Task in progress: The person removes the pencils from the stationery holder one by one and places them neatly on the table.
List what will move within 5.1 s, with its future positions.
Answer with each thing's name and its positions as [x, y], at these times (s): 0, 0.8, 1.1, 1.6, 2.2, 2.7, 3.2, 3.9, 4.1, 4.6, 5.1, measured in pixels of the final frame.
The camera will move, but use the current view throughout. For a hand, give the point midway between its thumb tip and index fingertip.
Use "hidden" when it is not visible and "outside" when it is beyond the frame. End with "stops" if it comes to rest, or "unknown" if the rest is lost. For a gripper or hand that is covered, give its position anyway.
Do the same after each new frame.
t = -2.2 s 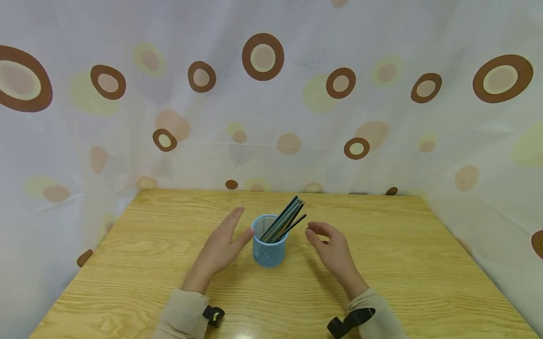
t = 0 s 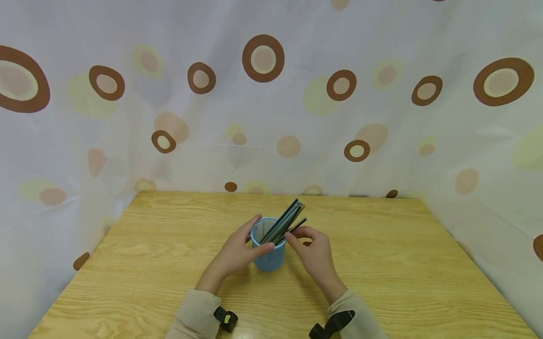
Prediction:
black pencil: [284, 236] [289, 230] [293, 227] [300, 221] [310, 216] [319, 214] [318, 224] [314, 241] [314, 245] [313, 253] [309, 262]
right hand: [292, 232] [299, 222] [303, 220] [310, 214] [319, 209] [327, 205] [325, 211] [319, 221] [318, 224] [316, 231] [312, 240]

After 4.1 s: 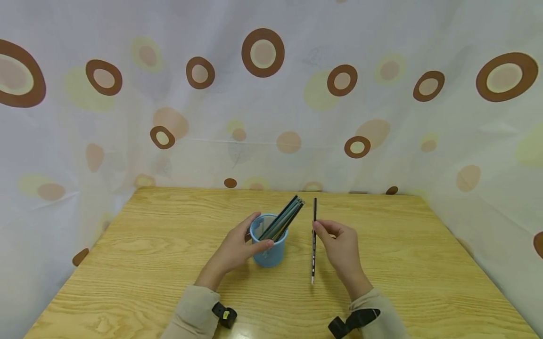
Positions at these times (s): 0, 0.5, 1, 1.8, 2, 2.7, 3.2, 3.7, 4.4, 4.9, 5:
black pencil: [314, 242] [312, 249] [309, 258] [306, 266] [308, 268] stops
right hand: [318, 221] [316, 228] [312, 237] [308, 246] [309, 248] [310, 250] [311, 250] [311, 241] [306, 231] [298, 227] [297, 227]

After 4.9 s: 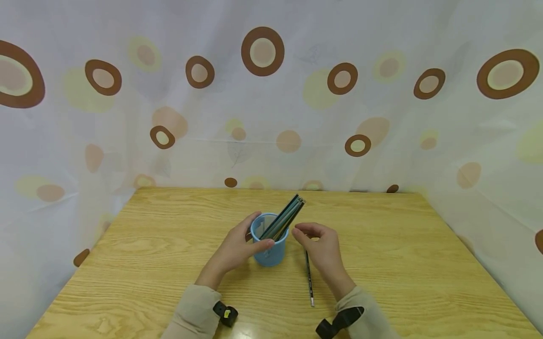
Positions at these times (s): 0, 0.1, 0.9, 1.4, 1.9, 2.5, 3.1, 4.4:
black pencil: [286, 229] [286, 229] [286, 229] [284, 229] [287, 228] [294, 224] [306, 218] [327, 217]
right hand: [299, 226] [298, 226] [292, 225] [292, 224] [295, 221] [301, 218] [312, 215] [331, 212]

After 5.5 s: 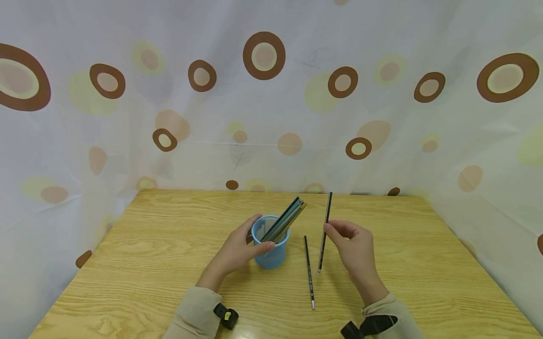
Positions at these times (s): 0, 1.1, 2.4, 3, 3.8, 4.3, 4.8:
black pencil: [325, 234] [319, 253] [317, 262] [315, 266] [314, 269] stops
right hand: [329, 222] [323, 235] [319, 247] [317, 251] stops

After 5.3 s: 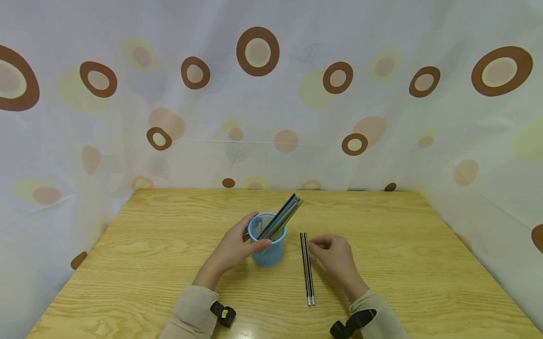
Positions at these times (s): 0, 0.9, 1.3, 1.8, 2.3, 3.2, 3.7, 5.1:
yellow pencil: [281, 227] [281, 227] [281, 227] [281, 227] [281, 227] [284, 226] [291, 222] [315, 209]
right hand: [313, 241] [305, 227] [300, 223] [296, 221] [291, 222] [292, 220] [299, 217] [321, 205]

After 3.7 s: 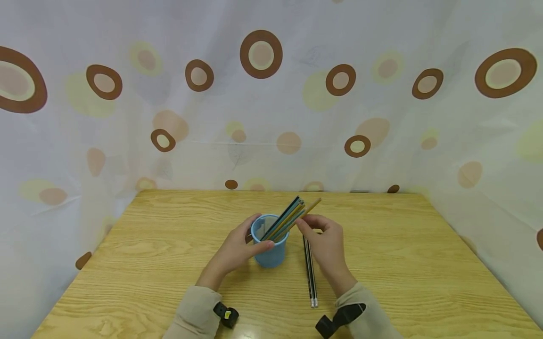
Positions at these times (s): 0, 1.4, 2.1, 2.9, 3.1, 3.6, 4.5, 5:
yellow pencil: [294, 223] [318, 210] [324, 222] [324, 235] [324, 237] [322, 243] [320, 253] [319, 259]
right hand: [302, 218] [324, 206] [331, 212] [328, 221] [327, 223] [326, 229] [324, 237] [322, 243]

